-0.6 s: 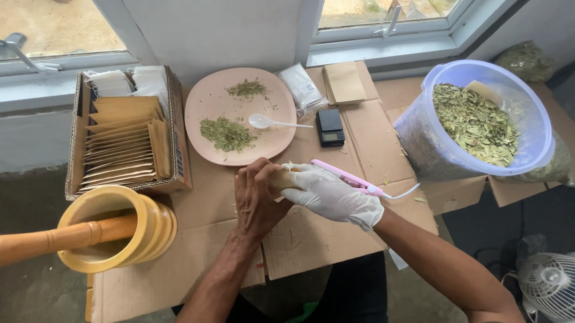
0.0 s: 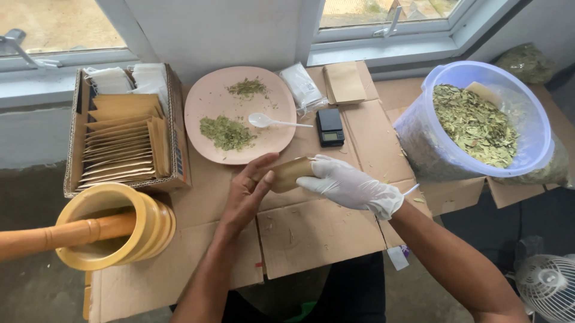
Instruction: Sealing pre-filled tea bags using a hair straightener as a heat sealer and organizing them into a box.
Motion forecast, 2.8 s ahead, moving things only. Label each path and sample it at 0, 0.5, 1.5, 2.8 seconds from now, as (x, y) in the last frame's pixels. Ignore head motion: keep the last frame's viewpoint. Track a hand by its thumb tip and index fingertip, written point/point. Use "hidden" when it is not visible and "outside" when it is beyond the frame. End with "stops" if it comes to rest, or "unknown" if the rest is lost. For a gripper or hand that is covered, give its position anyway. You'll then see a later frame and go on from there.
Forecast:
brown kraft paper pouch: (289, 174) (291, 187) (288, 178) (271, 165)
left hand: (273, 175)/(277, 157) (276, 175)/(284, 168) (259, 167)/(273, 161) (246, 165)/(256, 158)
right hand: (292, 184)/(293, 176) (302, 199)/(296, 191) (286, 185)/(283, 171) (303, 152)/(298, 132)

